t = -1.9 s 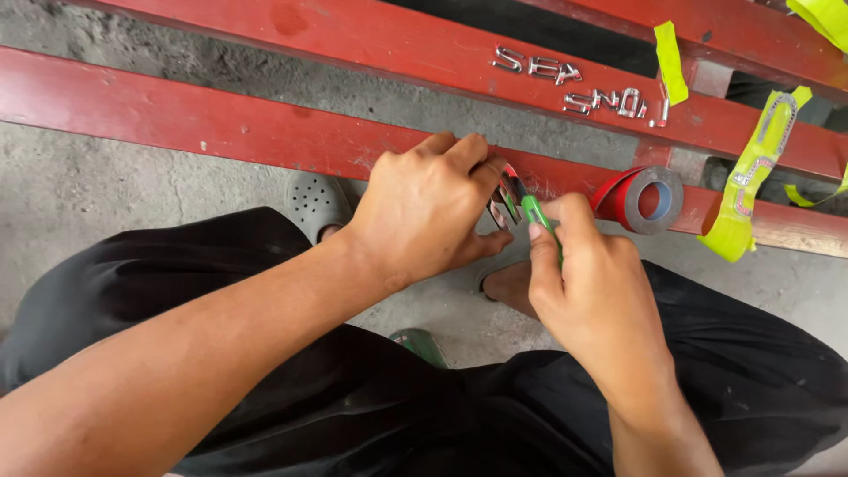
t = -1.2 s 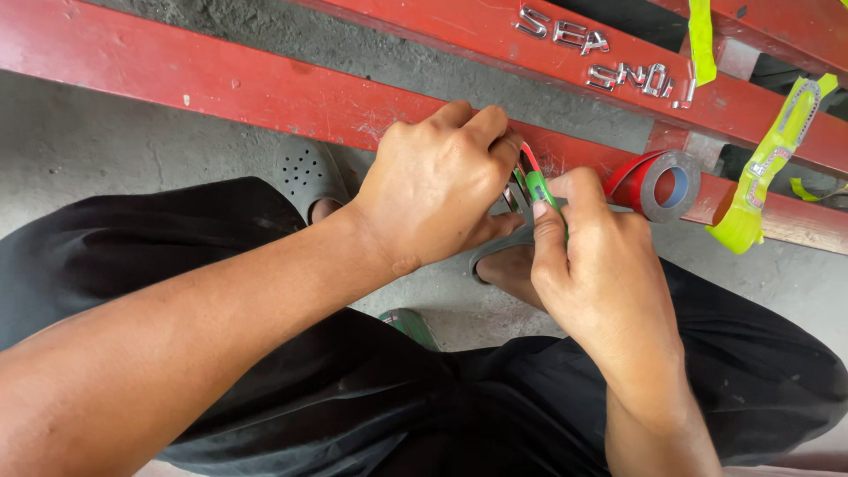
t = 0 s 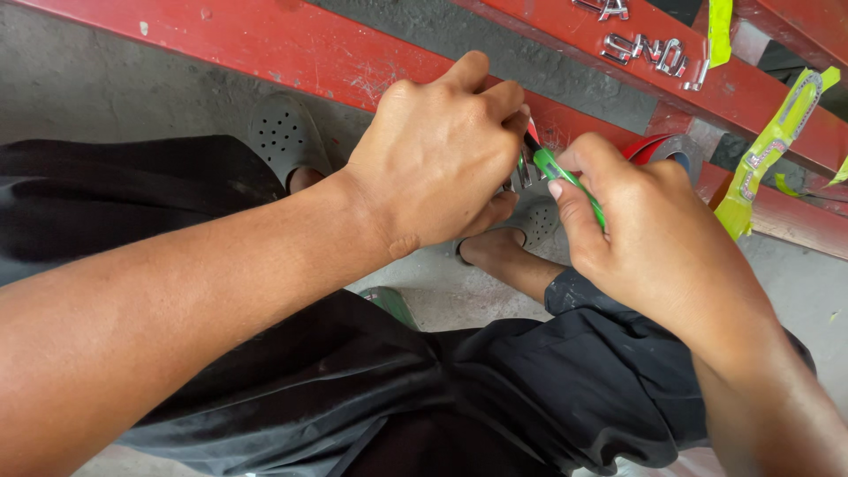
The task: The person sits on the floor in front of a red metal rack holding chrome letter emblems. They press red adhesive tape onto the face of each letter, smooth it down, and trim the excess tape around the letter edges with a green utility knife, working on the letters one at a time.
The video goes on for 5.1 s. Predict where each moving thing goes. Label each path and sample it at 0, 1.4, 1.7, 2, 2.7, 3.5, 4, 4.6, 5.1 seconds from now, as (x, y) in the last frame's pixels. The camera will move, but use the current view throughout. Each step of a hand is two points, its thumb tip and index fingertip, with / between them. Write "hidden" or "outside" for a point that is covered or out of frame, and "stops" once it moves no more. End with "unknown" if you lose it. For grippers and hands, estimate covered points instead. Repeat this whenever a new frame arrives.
green utility knife: (567, 182) (553, 165) (548, 165) (561, 173) (685, 178) (816, 275) outside outside outside
large chrome letter E with red tape: (523, 166) (519, 152) (516, 153) (514, 155) (551, 162) (696, 243) (801, 219) (794, 231) (781, 205)
left hand: (497, 201)/(491, 137) (505, 191)/(517, 112) (500, 189)/(510, 113) (494, 189)/(504, 112) (527, 218)/(544, 118) (672, 210)/(677, 253) outside outside (833, 263)/outside
right hand: (563, 189)/(578, 179) (550, 177)/(563, 171) (547, 175)/(558, 171) (552, 183)/(561, 172) (645, 193)/(647, 167) (750, 275)/(711, 274) (759, 279)/(753, 266) (750, 284)/(757, 259) (758, 263)/(745, 253)

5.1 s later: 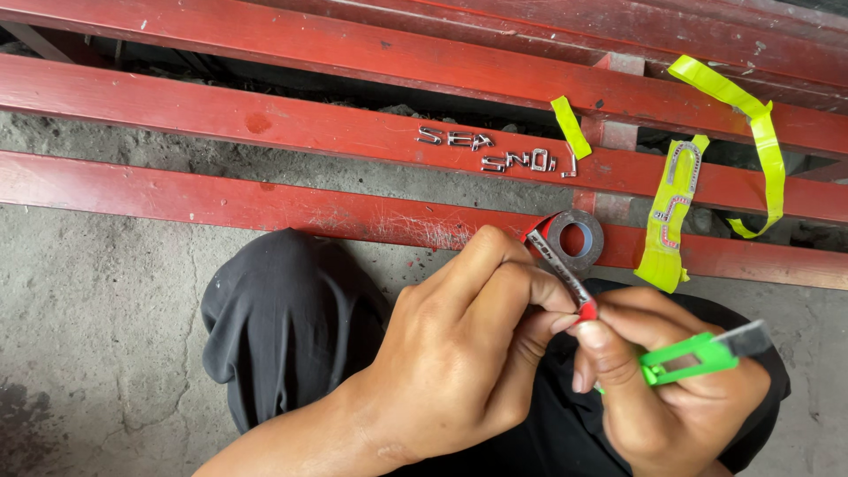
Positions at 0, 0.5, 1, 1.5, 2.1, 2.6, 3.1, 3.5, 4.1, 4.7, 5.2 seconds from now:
green utility knife: (686, 360) (706, 331) (591, 296) (463, 295) (478, 302) (446, 257) hidden hidden hidden hidden hidden
large chrome letter E with red tape: (559, 274) (571, 276) (468, 240) (393, 209) (386, 230) (394, 239) stops
left hand: (560, 312)/(555, 304) (534, 292)/(487, 205) (460, 240)/(474, 204) (376, 216)/(395, 183) (371, 270)/(405, 218) (383, 267)/(395, 224) (389, 253)/(389, 228) (389, 262)/(380, 231) (390, 261)/(384, 225) (389, 250)/(381, 225) (388, 251)/(382, 228)
right hand: (594, 319)/(585, 312) (620, 312)/(604, 309) (563, 300)/(551, 261) (452, 293)/(464, 271) (467, 296)/(480, 280) (442, 254)/(452, 254) (436, 244)/(448, 243) (435, 244)/(443, 243) (443, 248)/(446, 247) stops

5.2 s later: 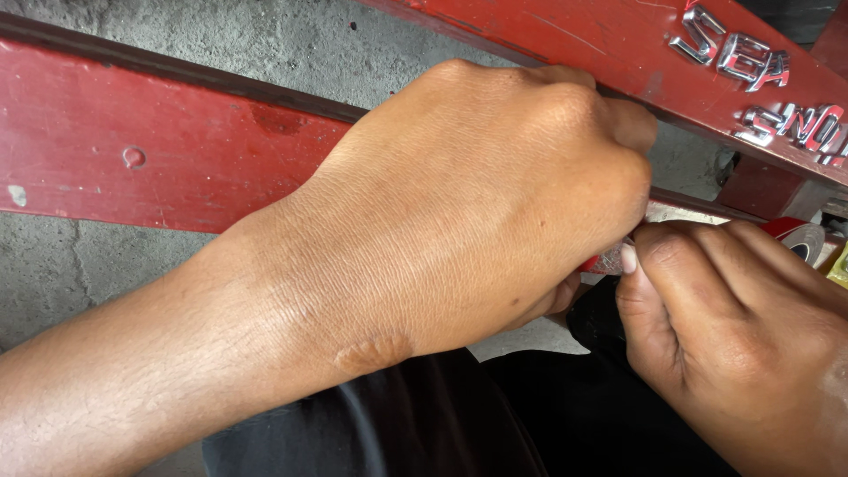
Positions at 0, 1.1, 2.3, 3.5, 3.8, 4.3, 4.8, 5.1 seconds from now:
green utility knife: hidden hidden hidden (698, 307) (682, 296) (673, 296) hidden hidden
large chrome letter E with red tape: (591, 262) hidden hidden hidden hidden (617, 258) (586, 265) (566, 290)
left hand: (549, 265)/(559, 222) (585, 218)/(576, 201) (593, 208)/(581, 196) (584, 223)/(572, 208) (558, 251)/(552, 212) (585, 294)/(607, 183) (538, 322)/(574, 209) (541, 303)/(556, 227)
right hand: (635, 248)/(636, 252) (640, 249)/(623, 229) (648, 264)/(635, 248) (639, 280)/(645, 269) (634, 274)/(640, 255) (629, 273)/(638, 253) (643, 255)/(672, 261) (640, 267)/(679, 288)

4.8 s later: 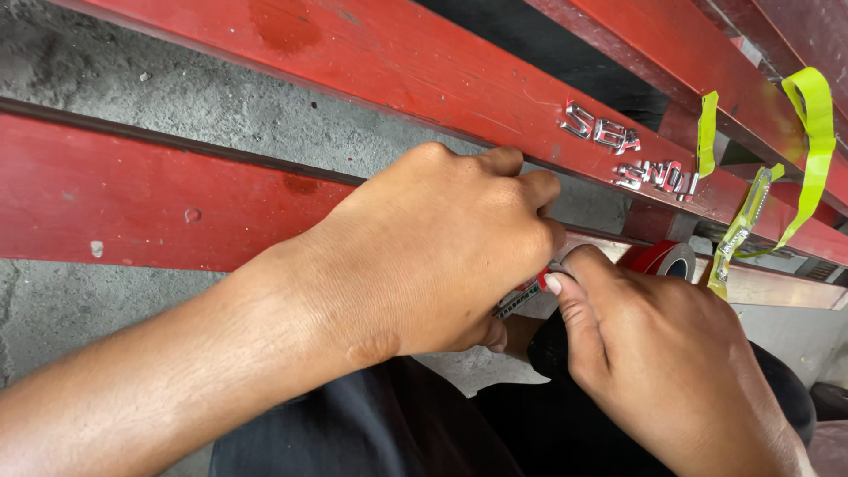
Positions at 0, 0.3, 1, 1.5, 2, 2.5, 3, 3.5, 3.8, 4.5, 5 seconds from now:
green utility knife: hidden hidden hidden hidden hidden hidden (566, 334) (566, 335) (567, 335) (673, 362) (717, 412)
large chrome letter E with red tape: (523, 293) (511, 313) (520, 313) (527, 312) (525, 319) (521, 319) hidden hidden hidden (550, 288) (674, 405)
left hand: (494, 342)/(509, 252) (495, 327)/(498, 266) (501, 316)/(493, 270) (497, 332)/(539, 254) (500, 301)/(515, 249) (493, 275)/(503, 247) (499, 268)/(496, 239) (501, 277)/(498, 248) (501, 279)/(500, 247) (528, 347)/(535, 245) outside/(834, 411)
right hand: (565, 284)/(586, 287) (563, 293)/(593, 307) (565, 304)/(590, 322) (564, 300)/(596, 321) (556, 309)/(581, 317) (549, 309)/(562, 297) (530, 302)/(542, 298) (529, 302)/(537, 308) (529, 310)/(540, 309) (626, 315)/(620, 318) (672, 370)/(640, 339)

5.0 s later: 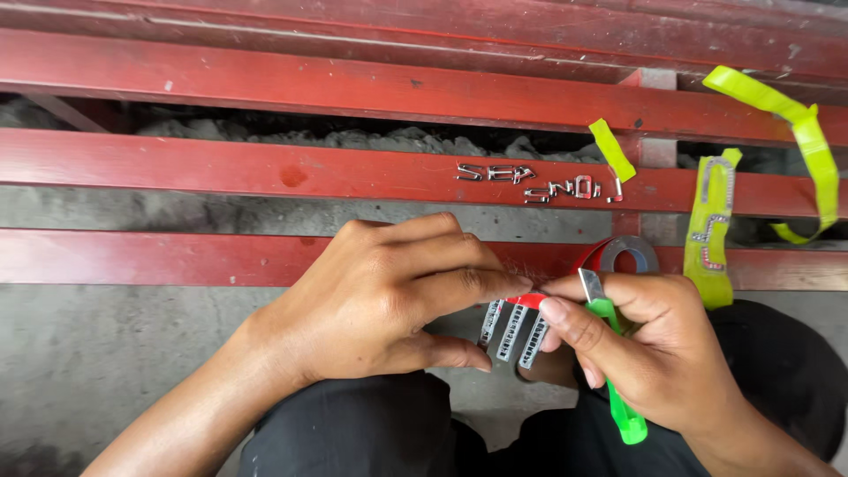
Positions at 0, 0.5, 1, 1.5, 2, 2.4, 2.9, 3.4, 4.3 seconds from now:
green utility knife: (610, 347) (707, 400) (741, 427) (762, 437) outside (809, 425) (807, 448) outside outside
large chrome letter E with red tape: (517, 325) (657, 398) (736, 446) (760, 430) (774, 327) (717, 364) (718, 392) (802, 470) (775, 465)
left hand: (481, 368)/(522, 283) (695, 393)/(711, 367) (758, 458)/(820, 405) (794, 455)/outside outside outside outside/(592, 471) outside outside
right hand: (558, 316)/(540, 301) (650, 369)/(642, 362) (678, 400)/(678, 399) (709, 393)/(723, 392) outside/(820, 316) (797, 367)/(756, 347) (773, 351)/(752, 381) (752, 438)/(739, 435) (724, 451)/(754, 435)

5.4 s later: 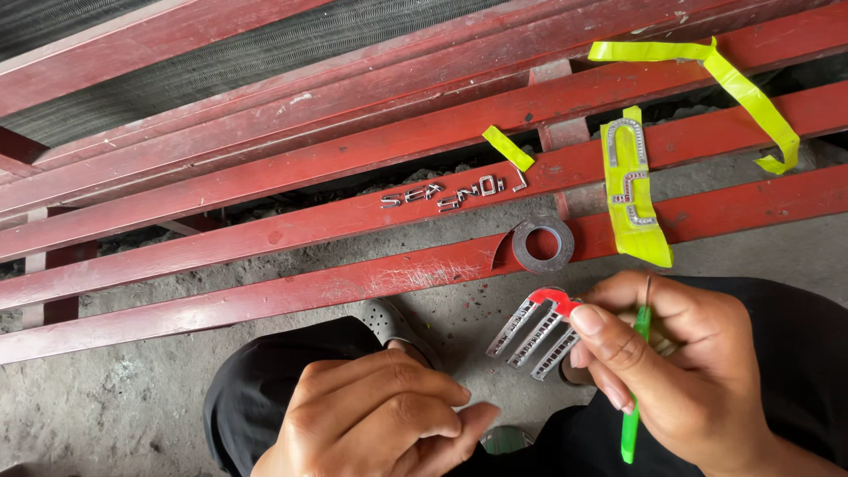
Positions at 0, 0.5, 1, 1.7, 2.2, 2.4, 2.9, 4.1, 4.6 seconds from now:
green utility knife: (637, 364) (632, 375) (617, 385) (603, 424) (645, 385) (643, 376) (620, 384) hidden hidden
large chrome letter E with red tape: (537, 331) (531, 341) (526, 348) (512, 362) (530, 353) (532, 349) (525, 355) hidden (543, 364)
left hand: (489, 406)/(434, 420) (493, 411)/(513, 396) (495, 341)/(508, 326) (460, 389)/(488, 344) (508, 381)/(493, 375) (496, 378)/(476, 342) (496, 340)/(497, 314) (510, 315)/(506, 300) (522, 336)/(540, 324)
right hand: (595, 326)/(580, 330) (581, 344)/(572, 337) (554, 360)/(554, 352) (529, 384)/(550, 368) (582, 361)/(586, 348) (588, 350)/(581, 349) (563, 366)/(561, 363) unknown

